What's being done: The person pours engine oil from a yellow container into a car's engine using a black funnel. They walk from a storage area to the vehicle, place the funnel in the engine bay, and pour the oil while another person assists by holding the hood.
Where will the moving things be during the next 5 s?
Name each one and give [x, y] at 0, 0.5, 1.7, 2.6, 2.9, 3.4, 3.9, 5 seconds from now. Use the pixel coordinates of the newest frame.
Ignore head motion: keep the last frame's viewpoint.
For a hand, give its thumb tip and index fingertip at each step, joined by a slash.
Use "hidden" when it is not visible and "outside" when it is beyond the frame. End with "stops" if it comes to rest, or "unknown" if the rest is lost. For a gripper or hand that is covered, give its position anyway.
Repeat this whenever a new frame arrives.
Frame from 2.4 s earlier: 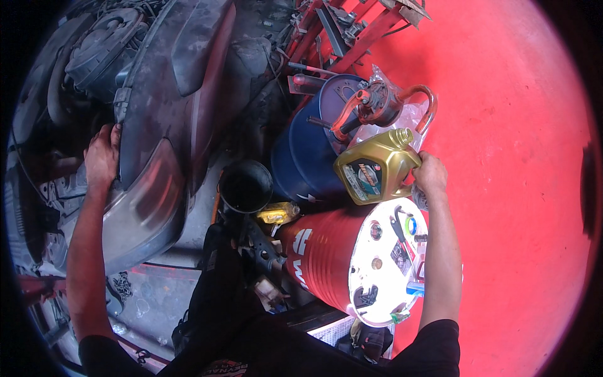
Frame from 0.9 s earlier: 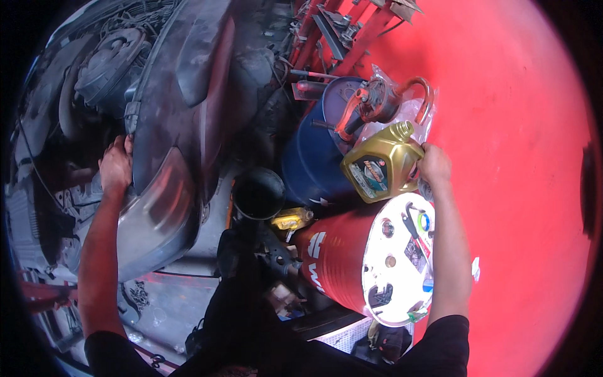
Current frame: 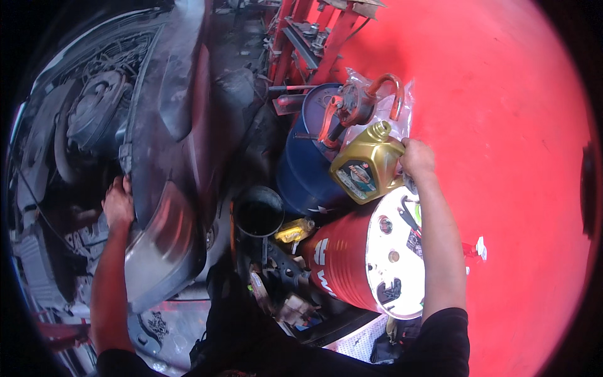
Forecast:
left hand: [126, 177]/[122, 182] [129, 189]/[122, 176] [240, 202]/[242, 177] [261, 261]/[262, 246] [260, 265]/[260, 250] [258, 268]/[259, 253] [257, 271]/[256, 258] [264, 275]/[263, 266]

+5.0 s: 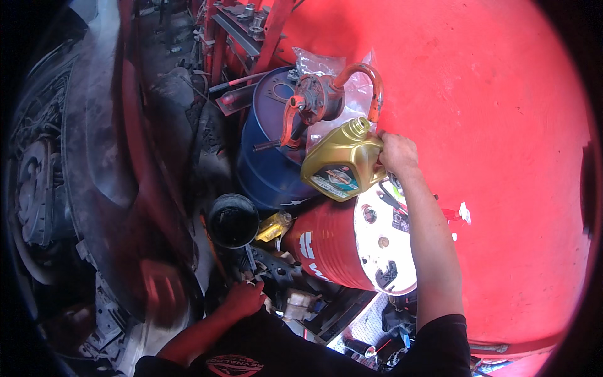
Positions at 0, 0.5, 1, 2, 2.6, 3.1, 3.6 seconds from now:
orange pump crank handle: [286, 127] [286, 127] [286, 127] [283, 128] [328, 84] [281, 91] [335, 111]
left hand: [265, 297]/[259, 287] [269, 284]/[265, 271] [269, 175]/[261, 150] [265, 155]/[256, 145] [328, 81]/[312, 74] [260, 77]/[250, 79] [324, 107]/[314, 111]

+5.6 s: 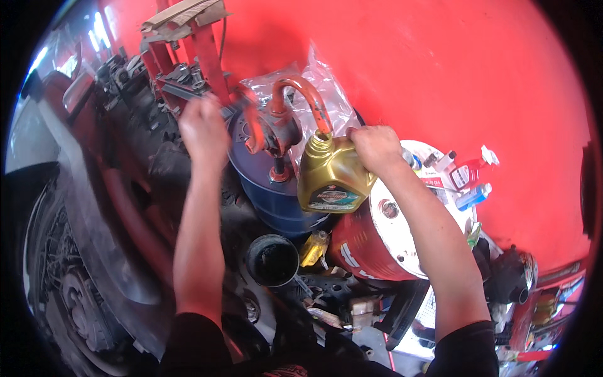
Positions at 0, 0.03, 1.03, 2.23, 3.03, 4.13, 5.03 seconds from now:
gold oil jug: [334, 174] [331, 175] [332, 178] [327, 176] [328, 179] [330, 178] [341, 234]
orange pump crank handle: [248, 111] [240, 109] [265, 175] [240, 159] [276, 173] stops
left hand: [233, 124]/[231, 133] [215, 103]/[214, 108] [248, 193]/[249, 201] [227, 177]/[226, 182] [216, 205]/[207, 202] [280, 297]/[277, 298] [273, 305]/[268, 303]
right hand: [362, 146]/[358, 139] [359, 145]/[355, 139] [353, 143]/[350, 142] [349, 145]/[345, 144] [350, 145]/[345, 142] [353, 142]/[348, 139] [372, 235]/[371, 223]

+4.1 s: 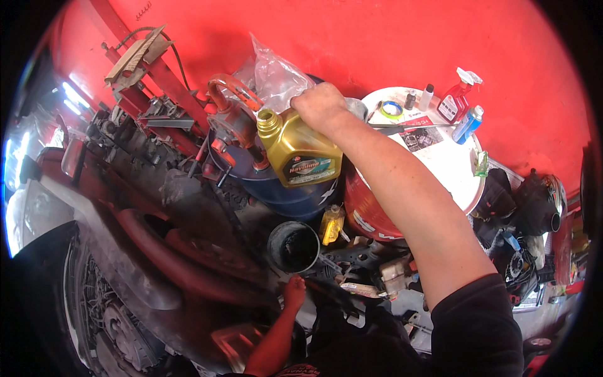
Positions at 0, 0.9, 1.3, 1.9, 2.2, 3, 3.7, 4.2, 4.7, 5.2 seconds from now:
gold oil jug: [300, 150] [303, 198] [422, 322] [450, 364] outside outside hidden hidden hidden hidden
left hand: [303, 280]/[301, 281] [300, 290]/[297, 289] [331, 275]/[326, 273] [388, 169]/[392, 156] [377, 150]/[376, 145] [515, 343]/[524, 339] unknown
right hand: [309, 109]/[306, 108] [338, 192]/[335, 180] [450, 338]/[454, 331] outside outside outside unknown

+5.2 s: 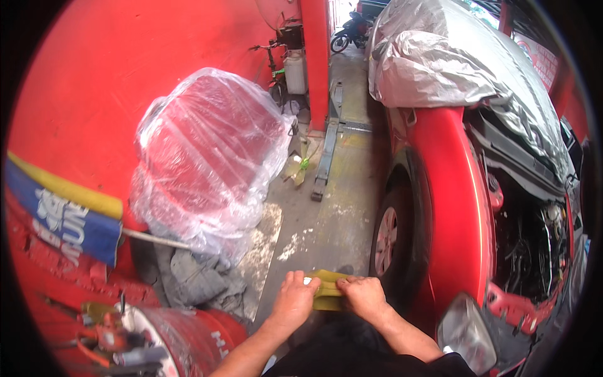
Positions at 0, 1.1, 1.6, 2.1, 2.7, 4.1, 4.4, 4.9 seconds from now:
gold oil jug: [327, 289] [345, 71] [354, 44] [353, 33] [349, 24] [331, 12] [336, 16] [350, 17]
gold jug cap: [307, 281] [341, 38] [352, 16] [351, 16] [347, 10] [330, 1] [334, 7] [351, 10]
left hand: [310, 299]/[313, 284] [340, 66]/[340, 64] [349, 42]/[348, 39] [342, 29]/[338, 27] [345, 25]/[342, 24] [328, 12]/[329, 11] [333, 14]/[333, 12] [348, 17]/[348, 17]
right hand: [347, 295]/[344, 288] [351, 70]/[348, 70] [359, 45]/[357, 45] [358, 33]/[355, 32] [351, 24]/[350, 24] [333, 12]/[333, 12] [338, 16]/[338, 15] [350, 17]/[353, 18]

